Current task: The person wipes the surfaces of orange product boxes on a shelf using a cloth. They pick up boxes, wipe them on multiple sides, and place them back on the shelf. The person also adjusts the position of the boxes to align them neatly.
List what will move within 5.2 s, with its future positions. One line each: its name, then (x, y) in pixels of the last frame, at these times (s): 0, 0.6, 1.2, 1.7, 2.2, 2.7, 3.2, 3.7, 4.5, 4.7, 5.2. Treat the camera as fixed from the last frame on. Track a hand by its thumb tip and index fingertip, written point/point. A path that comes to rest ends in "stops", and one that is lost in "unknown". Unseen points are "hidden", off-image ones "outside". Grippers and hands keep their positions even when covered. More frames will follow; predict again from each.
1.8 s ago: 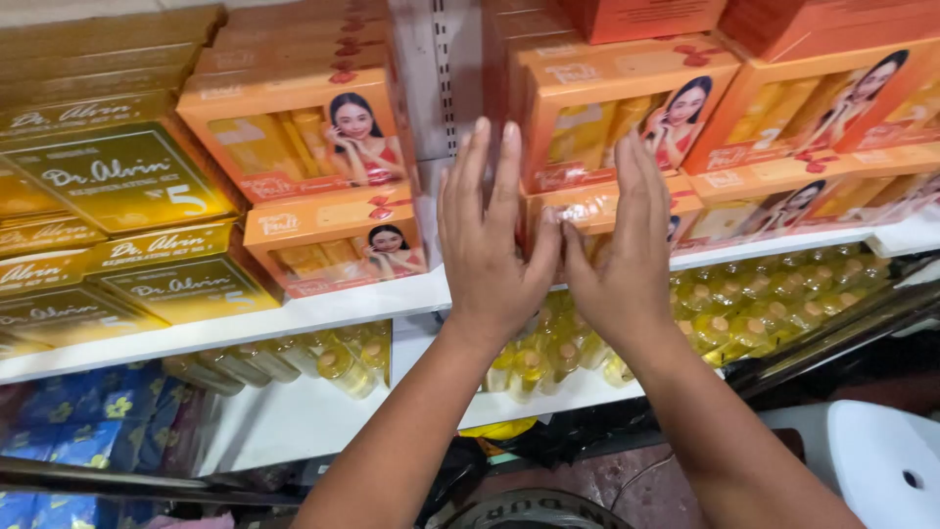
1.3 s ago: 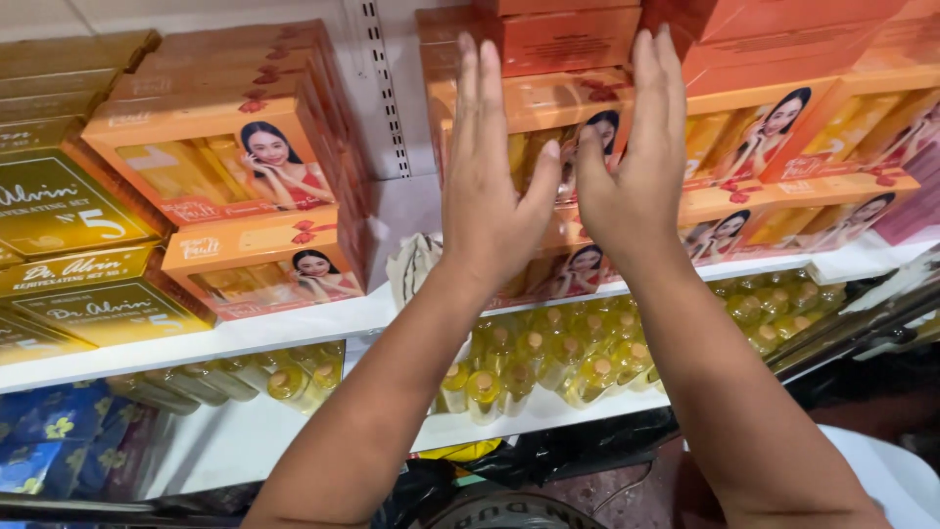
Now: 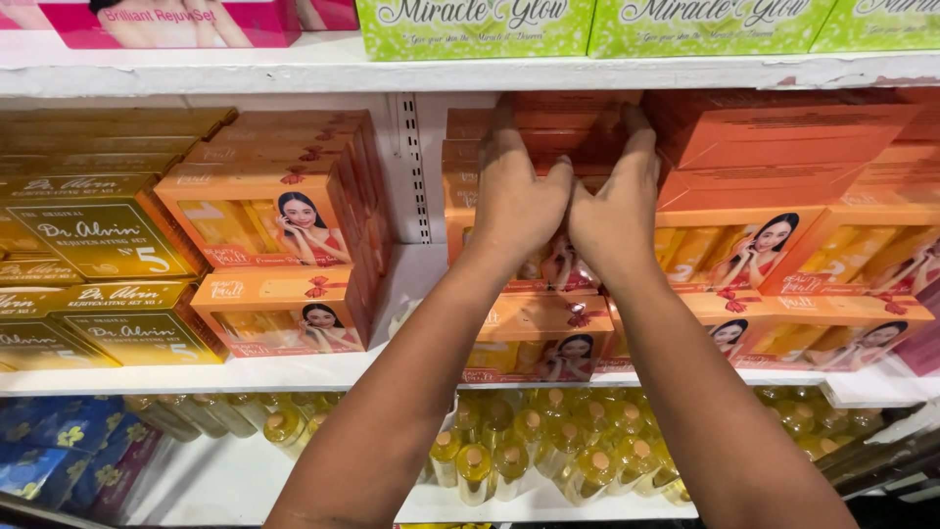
orange Beauty Vault box: (567, 112) (559, 131) (547, 158) (528, 190) (459, 183) (406, 188) (366, 184) (354, 189) (386, 237) (391, 250) (415, 266)
beige cloth: (402, 320) (402, 320) (402, 320) (402, 320) (402, 320) (402, 320) (402, 320) (402, 320) (405, 378) (411, 395) (410, 402)
left hand: (562, 159)/(498, 91) (506, 110)/(479, 97) (502, 172)/(444, 146) (425, 155)/(403, 144) (387, 209)/(395, 160) (364, 200)/(387, 205) (323, 185)/(308, 142) (327, 197)/(284, 145) (324, 220)/(335, 199) (335, 229)/(341, 197) (353, 243)/(357, 214)
right hand: (570, 170)/(628, 109) (573, 158)/(634, 123) (619, 147)/(634, 154) (639, 195)/(642, 193) (601, 156)/(578, 167) (532, 164)/(542, 142) (438, 185)/(501, 140) (416, 225)/(479, 144) (400, 358)/(391, 337) (395, 383)/(407, 359) (402, 414)/(413, 364)

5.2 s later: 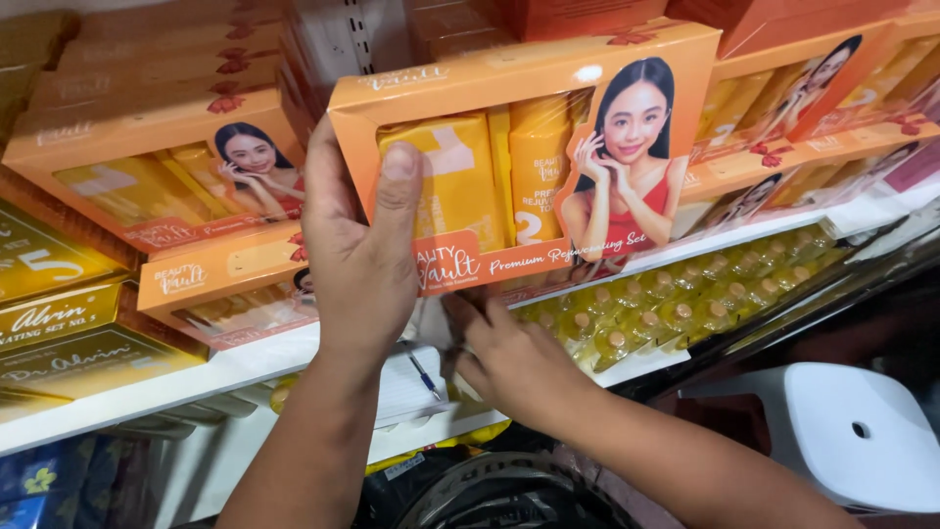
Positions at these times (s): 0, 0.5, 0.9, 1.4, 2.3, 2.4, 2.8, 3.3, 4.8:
orange Beauty Vault box: (526, 165) (690, 138) (786, 134) (756, 98) (910, 74) (903, 87) (925, 95) outside outside
beige cloth: (448, 345) (701, 308) (785, 173) (857, 131) (707, 194) (792, 168) (840, 80) (845, 95) (853, 235)
left hand: (402, 151)/(380, 108) (586, 132)/(534, 84) (707, 119)/(638, 73) (655, 88)/(616, 44) (821, 79)/(750, 44) (829, 85)/(751, 42) (889, 120)/(834, 51) (905, 86)/(837, 27) (859, 86)/(834, 59)
right hand: (463, 364)/(459, 304) (782, 324)/(789, 252) (858, 216)/outside (845, 156)/outside (809, 214)/(813, 190) (876, 167)/(904, 155) outside outside outside

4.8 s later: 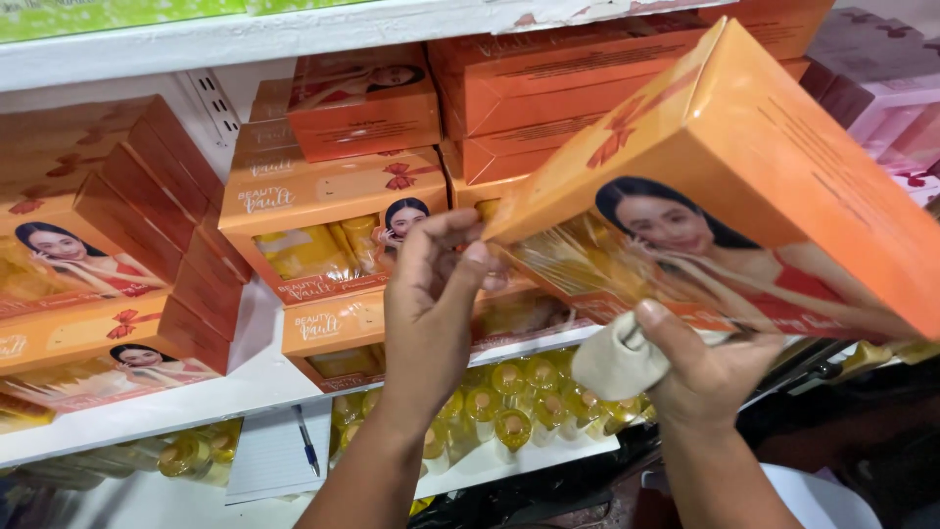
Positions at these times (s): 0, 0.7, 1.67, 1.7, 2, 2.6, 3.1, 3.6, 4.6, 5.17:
orange Beauty Vault box: (705, 213) (564, 280) (560, 286) (561, 283) (552, 275) (528, 259) (554, 279) (552, 269) (520, 284) (504, 240)
beige cloth: (624, 360) (633, 340) (635, 269) (623, 269) (545, 267) (660, 305) (530, 271) (488, 245) (634, 257) (579, 373)
left hand: (478, 248)/(479, 218) (487, 278)/(494, 234) (492, 304)/(485, 223) (495, 303)/(486, 222) (479, 303)/(470, 215) (427, 296)/(425, 208) (462, 313)/(467, 219) (456, 311)/(449, 211) (416, 326)/(414, 218) (404, 316)/(395, 210)
right hand: (655, 308)/(683, 273) (596, 362)/(625, 358) (613, 273)/(613, 221) (611, 274)/(613, 222) (539, 285)/(513, 255) (681, 258)/(668, 233) (523, 318)/(511, 268) (495, 302)/(475, 236) (638, 219)/(626, 175) (611, 277)/(573, 248)

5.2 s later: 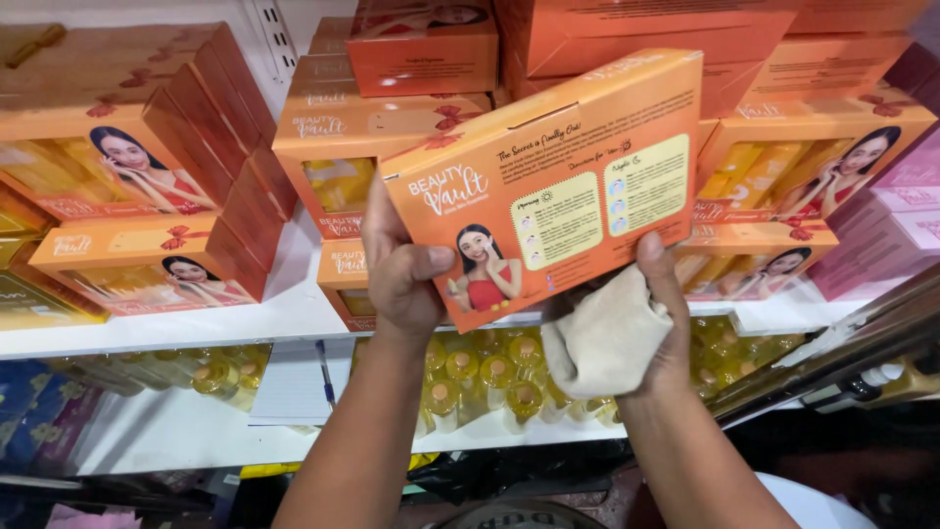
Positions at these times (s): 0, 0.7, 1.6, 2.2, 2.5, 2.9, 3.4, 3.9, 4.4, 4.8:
orange Beauty Vault box: (546, 191) (727, 189) (470, 203) (343, 221) (230, 246) (106, 234) (127, 188) (71, 149) outside outside
beige cloth: (605, 338) (629, 348) (645, 254) (537, 346) (447, 199) (381, 290) (360, 299) (303, 270) (135, 302) (129, 290)
left hand: (437, 255)/(438, 148) (520, 230)/(504, 159) (332, 195)/(342, 175) (199, 216)/(217, 150) (140, 239)/(159, 156) (9, 232)/(40, 131) outside/(8, 76) outside outside outside
right hand: (654, 242)/(616, 212) (682, 274)/(773, 226) (612, 262)/(634, 249) (500, 285)/(515, 221) (435, 175)/(466, 130) (368, 213)/(401, 187) (304, 244)/(333, 165) (249, 213)/(270, 150) (103, 227)/(114, 175) (103, 224)/(120, 206)

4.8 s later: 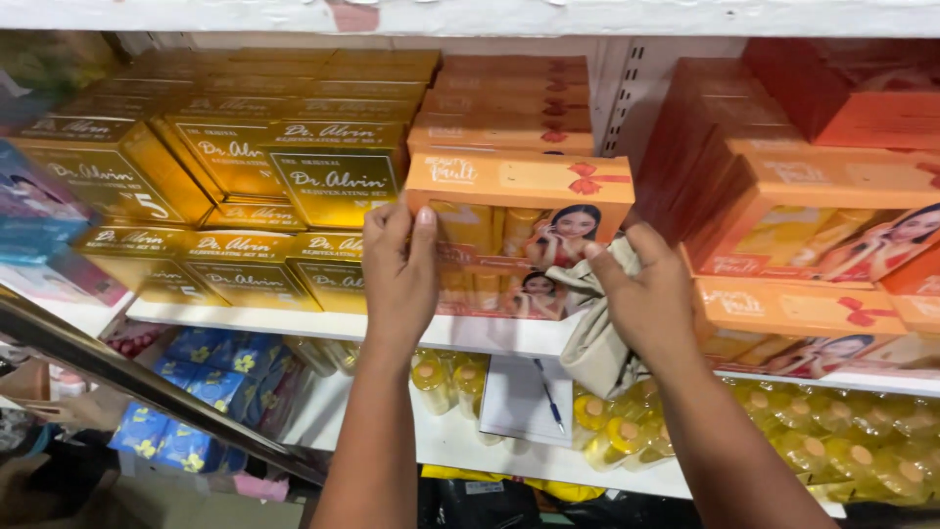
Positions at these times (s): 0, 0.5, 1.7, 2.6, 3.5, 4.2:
orange Beauty Vault box: (517, 210) (518, 210) (522, 210) (519, 209) (496, 204) (496, 204)
beige cloth: (602, 316) (571, 315) (531, 339) (606, 290) (892, 332) outside
left hand: (427, 213)/(422, 188) (417, 215)/(412, 199) (489, 245)/(464, 188) (553, 253)/(547, 187) (768, 282)/(750, 191) (867, 280)/(809, 194)
right hand: (589, 250)/(597, 233) (566, 236)/(570, 215) (516, 276)/(553, 240) (613, 274)/(649, 225) (905, 288)/outside outside

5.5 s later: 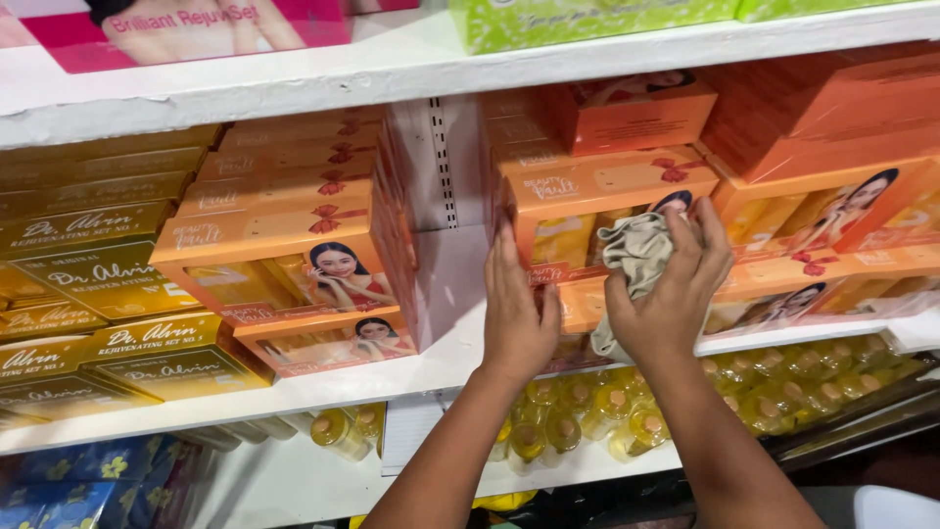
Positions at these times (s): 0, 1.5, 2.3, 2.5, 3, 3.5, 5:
orange Beauty Vault box: (632, 110) (649, 102) (623, 97) (613, 120) (635, 140) (667, 156) (723, 290)
beige cloth: (634, 272) (699, 251) (694, 254) (690, 256) (735, 300) (760, 308) (703, 304)
left hand: (552, 287)/(501, 228) (653, 140)/(618, 142) (609, 120)/(571, 129) (615, 156)/(573, 132) (657, 240)/(634, 205) (616, 276)/(586, 231) (670, 285)/(659, 245)
right hand: (621, 269)/(674, 209) (686, 243)/(723, 164) (658, 243)/(715, 172) (668, 245)/(721, 175) (828, 192)/(773, 173) (826, 201)/(808, 182) (666, 366)/(676, 290)

